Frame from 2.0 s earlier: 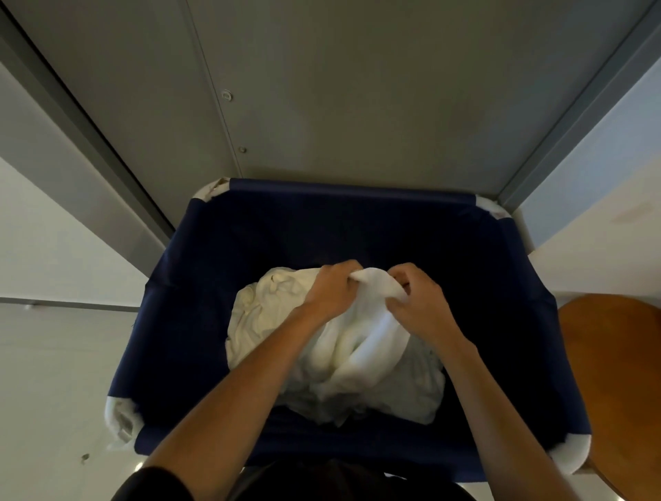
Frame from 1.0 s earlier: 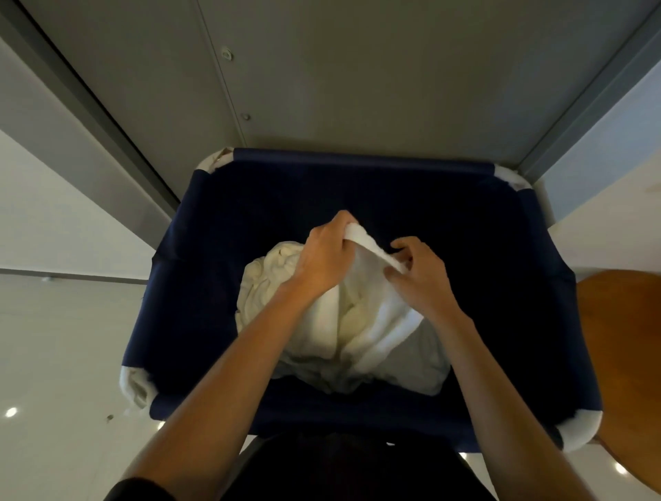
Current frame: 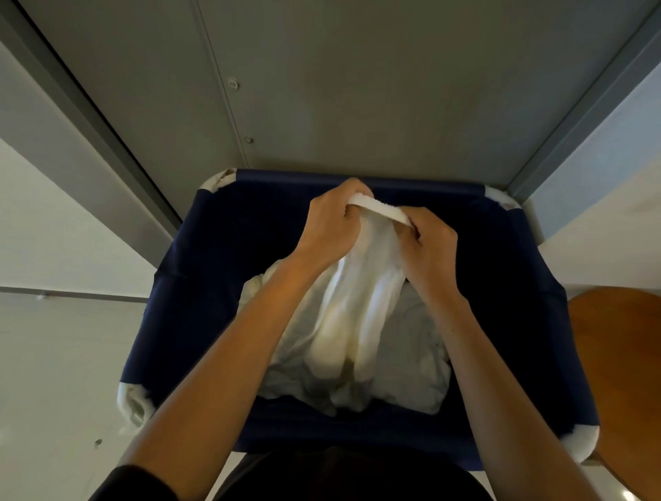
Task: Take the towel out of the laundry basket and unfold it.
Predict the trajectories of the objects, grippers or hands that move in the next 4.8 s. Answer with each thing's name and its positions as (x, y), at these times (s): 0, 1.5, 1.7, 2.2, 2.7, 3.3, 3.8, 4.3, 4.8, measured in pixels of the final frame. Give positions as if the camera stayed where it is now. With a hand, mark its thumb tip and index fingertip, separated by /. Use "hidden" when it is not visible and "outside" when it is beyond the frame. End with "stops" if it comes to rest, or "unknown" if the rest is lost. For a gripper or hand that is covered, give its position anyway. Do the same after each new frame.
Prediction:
white towel: (359, 292) (358, 296) (357, 298) (356, 303) (351, 300) (346, 285) (360, 290) (353, 293) (336, 301)
left hand: (343, 208)/(371, 199) (373, 223)/(369, 223) (377, 227)/(366, 232) (391, 221)/(377, 233) (386, 219)/(374, 230) (357, 202)/(343, 214) (368, 247)/(377, 236) (341, 222)/(346, 212) (341, 230)/(346, 222)
right hand: (399, 221)/(389, 218) (402, 243)/(399, 245) (400, 252)/(389, 244) (368, 265)/(385, 255) (358, 274)/(374, 257) (370, 282)/(373, 292) (377, 238)/(380, 244) (394, 270)/(380, 270) (343, 282)/(356, 265)

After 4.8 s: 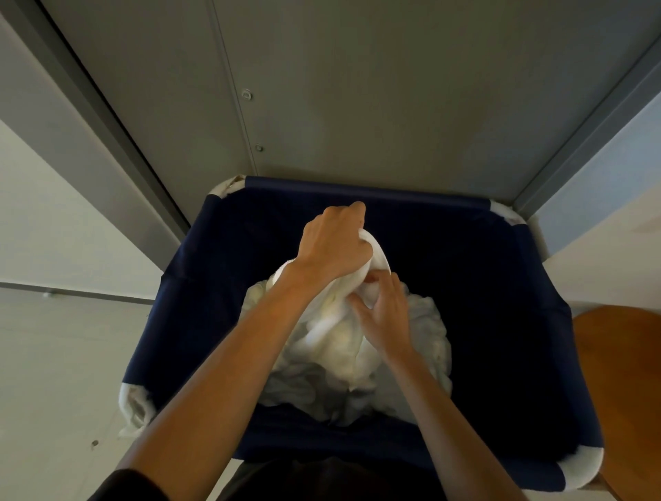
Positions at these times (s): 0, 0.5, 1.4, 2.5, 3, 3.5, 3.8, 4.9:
white towel: (341, 310) (333, 309) (341, 327) (332, 307) (349, 315) (343, 329) (343, 325) (357, 334)
left hand: (348, 240)/(354, 232) (347, 241)/(353, 234) (345, 268)/(349, 265) (299, 243)/(305, 241) (284, 261)/(281, 236) (347, 281)/(358, 285) (323, 279)/(334, 279) (370, 282)/(377, 274)
right hand: (347, 290)/(361, 275) (341, 311)/(346, 314) (362, 297)/(366, 291) (393, 309)/(392, 310) (394, 271)/(396, 275) (365, 301)/(369, 297) (396, 294)/(397, 299) (397, 290)/(395, 286)

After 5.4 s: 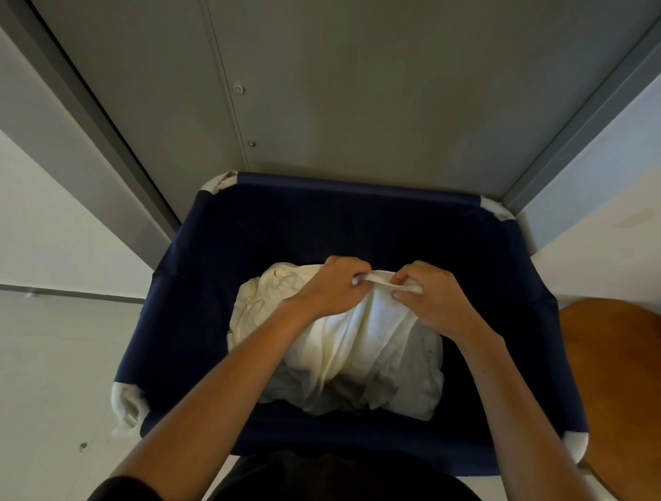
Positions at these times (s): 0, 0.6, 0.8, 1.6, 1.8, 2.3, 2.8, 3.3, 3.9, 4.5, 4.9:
white towel: (356, 331) (366, 328) (356, 311) (375, 310) (387, 302) (391, 305) (378, 310) (348, 325) (354, 304) (355, 307) (340, 323)
left hand: (363, 279)/(357, 287) (353, 300)/(346, 302) (341, 261)/(348, 253) (327, 291)/(321, 285) (323, 304)/(326, 303) (319, 306)/(308, 305) (337, 288)/(344, 290) (334, 299)/(343, 296) (263, 295)/(264, 290) (318, 282)/(313, 299) (347, 284)/(350, 291)
right hand: (389, 289)/(392, 289) (415, 272)/(405, 267) (425, 258)/(424, 259) (440, 247)/(438, 239) (442, 232)/(444, 225) (476, 232)/(481, 224) (415, 250)/(416, 241) (369, 289)/(374, 290) (423, 250)/(424, 249) (405, 268)/(405, 269) (353, 284)/(359, 290)

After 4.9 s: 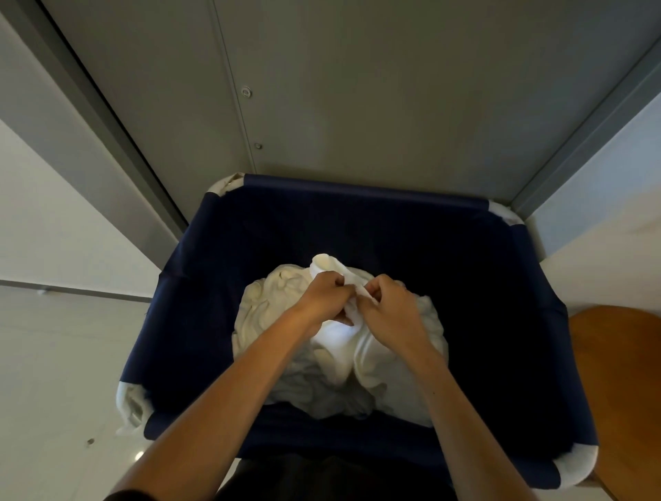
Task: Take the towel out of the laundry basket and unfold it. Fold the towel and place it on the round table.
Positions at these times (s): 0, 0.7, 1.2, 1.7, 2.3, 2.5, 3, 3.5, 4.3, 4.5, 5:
white towel: (343, 329) (360, 318) (371, 328) (375, 329) (381, 328) (367, 307) (333, 262) (350, 293) (514, 299) outside outside
left hand: (351, 289)/(354, 296) (302, 298)/(302, 278) (304, 315)/(306, 296) (304, 328)/(309, 316) (289, 307)/(288, 305) (268, 253)/(264, 260) (236, 181)/(233, 176) (253, 221)/(251, 197) (412, 151)/(426, 142) (534, 145)/(547, 139) outside
right hand: (356, 290)/(363, 295) (404, 292)/(400, 282) (417, 287)/(414, 279) (430, 284)/(428, 273) (448, 282)/(449, 272) (476, 265)/(475, 253) (489, 225)/(495, 216) (452, 255)/(480, 220) outside outside outside

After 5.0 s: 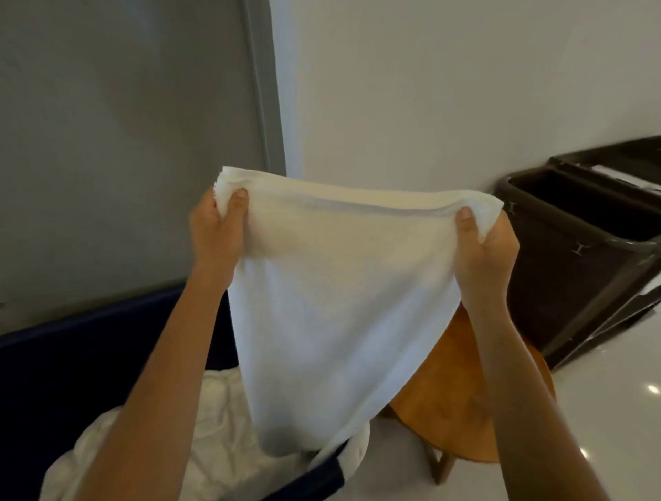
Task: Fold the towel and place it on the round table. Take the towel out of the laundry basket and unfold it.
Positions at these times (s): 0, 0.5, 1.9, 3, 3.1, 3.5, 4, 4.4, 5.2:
white towel: (336, 294) (415, 240) (481, 276) (463, 388) (461, 390) (437, 368) stops
left hand: (239, 189)/(244, 189) (378, 111)/(381, 109) (459, 210)/(466, 206) (424, 309)/(423, 314) (421, 307)/(419, 310) (428, 327)/(430, 329) (459, 386)/(464, 389) (458, 470)/(462, 472) outside
right hand: (468, 207)/(469, 203) (574, 128)/(572, 129) (605, 216)/(600, 227) (524, 301)/(529, 309) (520, 298)/(520, 304) (508, 304)/(506, 312) (510, 354)/(506, 358) (496, 390)/(494, 396) outside

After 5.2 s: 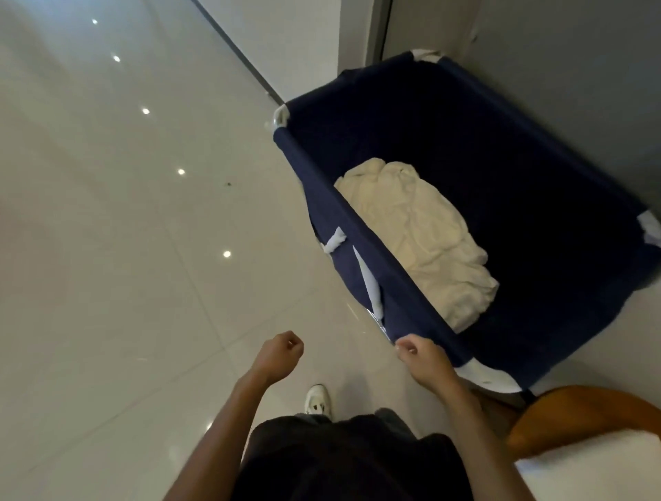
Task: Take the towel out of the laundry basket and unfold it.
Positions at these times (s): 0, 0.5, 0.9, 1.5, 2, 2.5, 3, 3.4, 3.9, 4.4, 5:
white towel: (403, 219) (403, 219) (403, 219) (403, 219) (407, 217) (411, 181) (419, 169) (435, 153) (441, 130) (410, 137) (418, 141)
left hand: (298, 345)/(302, 349) (322, 245)/(324, 250) (359, 180)/(359, 188) (364, 192)/(360, 200) (349, 208)/(346, 209) (378, 185)/(382, 186) (416, 164)/(421, 158) (457, 122)/(464, 107) (464, 94)/(472, 85) (489, 80)/(491, 87) (451, 82)/(451, 89)
right hand: (399, 346)/(396, 348) (409, 244)/(406, 249) (414, 224)/(412, 226) (391, 210)/(386, 213) (380, 227)/(385, 227) (387, 198)/(388, 202) (430, 161)/(431, 160) (449, 151)/(454, 153) (512, 109)/(502, 110) (453, 106)/(468, 98) (487, 100)/(488, 98)

